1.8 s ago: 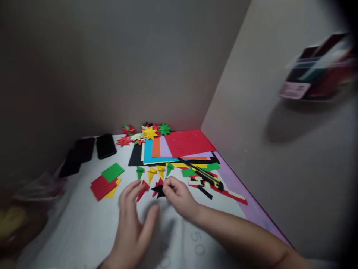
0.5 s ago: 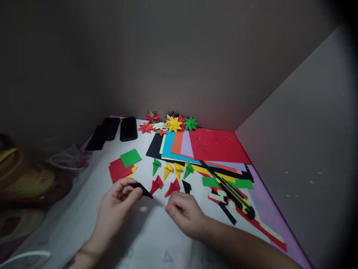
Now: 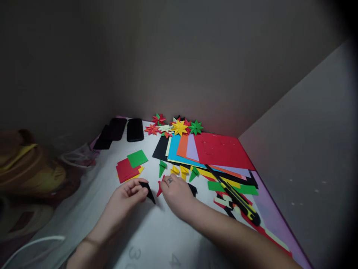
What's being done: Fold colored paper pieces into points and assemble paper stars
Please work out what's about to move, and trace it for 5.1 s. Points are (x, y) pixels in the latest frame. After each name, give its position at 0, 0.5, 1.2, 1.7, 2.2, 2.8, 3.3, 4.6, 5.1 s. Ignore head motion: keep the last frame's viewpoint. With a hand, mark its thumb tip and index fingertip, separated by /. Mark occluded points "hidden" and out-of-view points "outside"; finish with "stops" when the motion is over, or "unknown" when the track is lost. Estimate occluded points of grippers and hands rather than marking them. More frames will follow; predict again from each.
black folded paper point: (148, 191) (151, 191) (154, 192) (159, 199) (158, 198) (157, 197) (157, 200) (158, 206) (158, 204)
left hand: (150, 188)/(148, 183) (151, 189)/(149, 179) (154, 191)/(150, 185) (158, 196)/(155, 187) (157, 196)/(153, 188) (154, 193)/(151, 193) (155, 192)/(151, 199) (160, 197)/(157, 200) (159, 197)/(157, 201)
right hand: (164, 188)/(163, 188) (165, 201)/(156, 200) (168, 185)/(167, 181) (169, 183)/(169, 185) (169, 188)/(170, 188) (166, 192)/(166, 191) (165, 194)/(165, 191) (163, 194)/(166, 200) (164, 193)/(166, 199)

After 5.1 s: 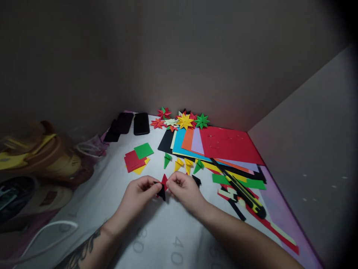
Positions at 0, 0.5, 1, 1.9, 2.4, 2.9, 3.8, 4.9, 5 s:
black folded paper point: (162, 191) (161, 193) (161, 193) (160, 191) (159, 184) (159, 187) (159, 184) (153, 186) (153, 186)
red folded paper point: (164, 181) (165, 180) (165, 181) (155, 168) stops
green folded paper point: (167, 159) (167, 159) (167, 159) (167, 159) (162, 149) (155, 169) (160, 174) (155, 176) (155, 176)
left hand: (163, 185)/(161, 189) (162, 182)/(158, 182) (161, 183)/(158, 184) (159, 182)/(157, 183) (154, 177)/(153, 179) (151, 178)/(151, 181) (154, 178)/(153, 179) (152, 176)/(150, 177) (152, 176)/(150, 177)
right hand: (167, 182)/(169, 187) (165, 184)/(169, 190) (166, 183)/(169, 189) (178, 160)/(175, 162) (167, 150)/(166, 151) (161, 181)/(156, 176) (167, 173)/(162, 173) (161, 180)/(161, 178) (160, 180)/(161, 178)

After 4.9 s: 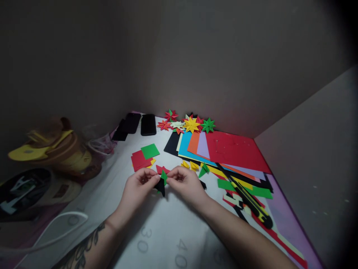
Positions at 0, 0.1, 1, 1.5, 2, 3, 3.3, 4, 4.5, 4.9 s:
black folded paper point: (161, 186) (161, 186) (160, 187) (160, 187) (164, 188) (174, 186) (197, 178) (201, 173) stops
green folded paper point: (164, 176) (164, 176) (164, 177) (164, 176) (167, 176) (177, 174) (201, 170) (206, 166) (207, 166) (204, 168)
left hand: (161, 176)/(157, 177) (161, 176)/(157, 177) (159, 174)/(156, 177) (159, 174)/(157, 177) (164, 180)/(159, 173) (174, 178)/(171, 174) (193, 173)/(193, 170) (195, 168)/(199, 172) (196, 170)/(200, 171) (197, 170)/(195, 173)
right hand: (168, 180)/(168, 179) (168, 180)/(168, 179) (168, 181)/(168, 180) (166, 182)/(167, 179) (167, 183)/(170, 174) (179, 181)/(181, 173) (202, 175)/(207, 169) (207, 171)/(209, 167) (209, 172)/(212, 170) (206, 174)/(209, 171)

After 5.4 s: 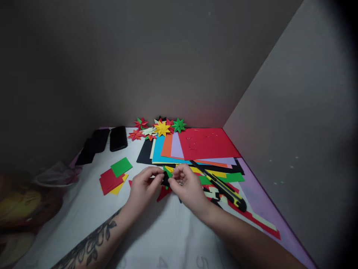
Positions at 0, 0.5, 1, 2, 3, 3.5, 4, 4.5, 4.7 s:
black folded paper point: (166, 179) (168, 181) (165, 182) (167, 187) (166, 177) (163, 184) (165, 185) (166, 184) (166, 176)
left hand: (162, 174)/(163, 174) (165, 176)/(166, 180) (162, 175)/(162, 181) (168, 176)/(166, 183) (170, 181)/(170, 172) (164, 174)/(165, 179) (167, 176)/(165, 180) (167, 177)/(165, 177) (169, 180)/(165, 175)

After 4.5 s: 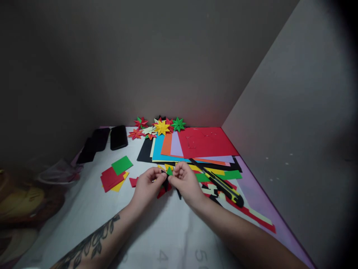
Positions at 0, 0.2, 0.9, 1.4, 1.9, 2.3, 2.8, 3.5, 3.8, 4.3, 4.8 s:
black folded paper point: (166, 181) (165, 174) (164, 178) (162, 179) (163, 179) (162, 180) (163, 181) (165, 173) (166, 172) (170, 174) (171, 172)
red folded paper point: (133, 182) (133, 182) (133, 182) (133, 182) (133, 182) (133, 182) (133, 182) (133, 182) (133, 182) (137, 183) (142, 181)
green folded paper point: (169, 172) (170, 171) (169, 174) (170, 177) (170, 180) hidden hidden (171, 170) (172, 169) (176, 167) (177, 166)
left hand: (167, 174)/(165, 175) (169, 177)/(165, 173) (171, 181)/(168, 174) (171, 180)/(168, 174) (171, 182)/(169, 175) (172, 181)/(164, 173) (171, 182)/(163, 176) (169, 178)/(163, 173) (169, 177)/(166, 180) (138, 175)/(136, 177) (140, 183)/(137, 184)
right hand: (169, 177)/(176, 173) (170, 176)/(176, 170) (169, 175)/(175, 167) (169, 176)/(176, 170) (172, 173)/(177, 168) (167, 176)/(170, 177) (168, 176)/(172, 181) (171, 173)/(176, 180) (170, 173)/(177, 179) (174, 169)/(181, 175) (174, 170)/(179, 176)

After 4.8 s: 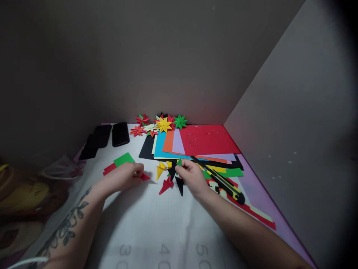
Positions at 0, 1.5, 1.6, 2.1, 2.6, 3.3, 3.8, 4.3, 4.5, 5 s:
red folded paper point: (144, 177) (162, 173) (164, 176) (166, 177) (164, 179) (164, 181) (168, 181) (168, 179) (167, 181) (167, 178)
green folded paper point: (179, 163) (180, 161) (180, 162) (177, 165) (175, 169) stops
left hand: (142, 179)/(140, 180) (160, 169)/(161, 165) (163, 171)/(162, 167) (165, 174)/(162, 169) (163, 171)/(159, 170) (165, 173)/(161, 170) (162, 175)/(166, 175) (161, 174)/(165, 176) (161, 176)/(162, 181) (162, 173)/(167, 174)
right hand: (176, 167)/(181, 173) (178, 163)/(183, 169) (177, 165)/(182, 170) (174, 170)/(182, 175) (171, 172)/(179, 180) (169, 175)/(178, 181) (173, 172)/(179, 179) stops

